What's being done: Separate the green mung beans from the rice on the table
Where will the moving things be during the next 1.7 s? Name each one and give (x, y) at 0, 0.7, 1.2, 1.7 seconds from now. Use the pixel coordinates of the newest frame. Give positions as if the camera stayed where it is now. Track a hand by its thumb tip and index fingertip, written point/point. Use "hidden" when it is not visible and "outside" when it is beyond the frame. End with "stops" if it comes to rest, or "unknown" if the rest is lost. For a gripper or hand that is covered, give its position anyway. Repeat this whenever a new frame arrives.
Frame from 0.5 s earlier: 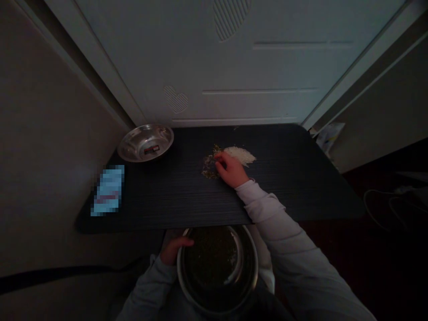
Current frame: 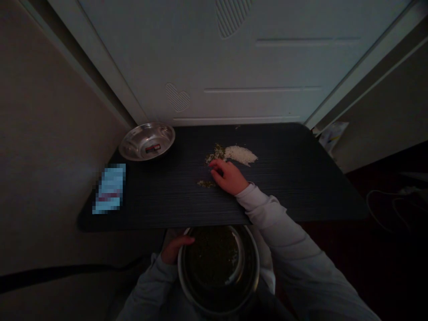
steel bowl of mung beans: (219, 267) (216, 262) (211, 261) (211, 261)
left hand: (196, 239)/(198, 241) (194, 225)/(194, 226) (192, 223)/(190, 226) (193, 223)/(194, 226)

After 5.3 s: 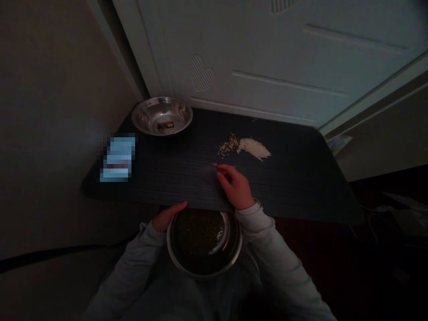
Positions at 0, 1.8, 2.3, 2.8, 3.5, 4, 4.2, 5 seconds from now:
steel bowl of mung beans: (205, 239) hidden (210, 241) stops
clear plastic scraper: (210, 173) (231, 159) (227, 166) (224, 168) (226, 171) (226, 171) (226, 170) (231, 171)
right hand: (219, 174)/(214, 168) (240, 160)/(237, 156) (238, 165)/(235, 162) (235, 171)/(232, 167) (238, 173)/(235, 170) (236, 172)/(234, 169) (237, 173)/(234, 169) (243, 170)/(242, 167)

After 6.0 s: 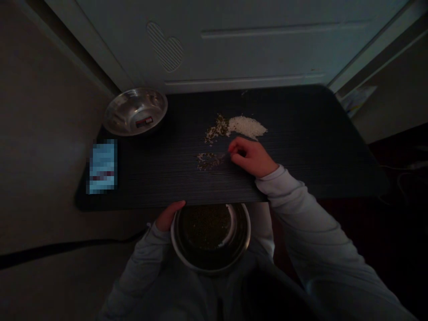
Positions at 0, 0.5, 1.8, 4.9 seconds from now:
clear plastic scraper: (220, 160) (234, 154) (214, 176) (213, 165)
right hand: (233, 157)/(230, 155) (244, 146)/(242, 146) (225, 171)/(222, 169) (226, 167)/(218, 157)

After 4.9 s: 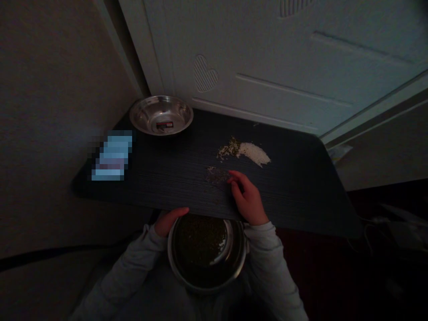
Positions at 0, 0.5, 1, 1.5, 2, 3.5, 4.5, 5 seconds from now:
clear plastic scraper: (221, 179) (216, 180) (214, 185) (208, 191) (205, 194) (205, 202) stops
right hand: (233, 184)/(227, 173) (229, 184)/(220, 174) (226, 184)/(217, 176) (222, 188)/(212, 182) (220, 192)/(209, 187) (219, 200)/(213, 194) stops

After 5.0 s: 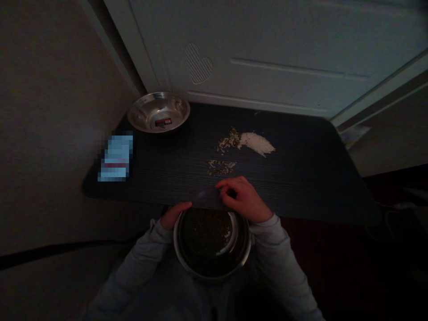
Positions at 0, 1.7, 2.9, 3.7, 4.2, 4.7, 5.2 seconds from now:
steel bowl of mung beans: (212, 241) (205, 240) (196, 279) (226, 288) (217, 251) (213, 250) (222, 266)
clear plastic scraper: (207, 196) (214, 182) (245, 181) (248, 177) stops
left hand: (197, 204)/(201, 207) (187, 221)/(196, 205) (161, 268)/(170, 232) (183, 237)/(191, 206) (186, 217)/(187, 190) (183, 210)/(188, 185) (180, 210)/(181, 185)
right hand: (223, 195)/(215, 189) (230, 183)/(228, 175) (260, 187)/(261, 177) (262, 191)/(263, 184) (264, 188)/(266, 184) stops

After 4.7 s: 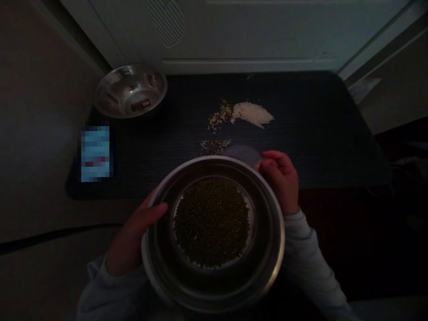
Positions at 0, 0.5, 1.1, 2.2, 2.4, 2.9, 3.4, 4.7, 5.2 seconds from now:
steel bowl of mung beans: (213, 235) (223, 250) (224, 252) (225, 255) (224, 255) (230, 255) (229, 250) (210, 225) hidden
clear plastic scraper: (243, 153) (243, 154) (244, 154) (244, 154) (244, 154) (244, 156) (246, 158) (246, 145) (230, 150)
left hand: (172, 199)/(176, 172) (167, 200)/(169, 173) (168, 202)/(178, 177) (163, 222)/(151, 209) (170, 204)/(166, 213) (180, 214)/(176, 215) (195, 208)/(198, 205) (191, 229)/(192, 224) unknown
right hand: (264, 162)/(264, 157) (263, 162)/(264, 158) (264, 162)/(265, 157) (263, 163)/(265, 158) (263, 162)/(265, 157) (263, 163)/(265, 157) (266, 159)/(266, 154) (258, 154)/(258, 142) (243, 151)/(238, 140)

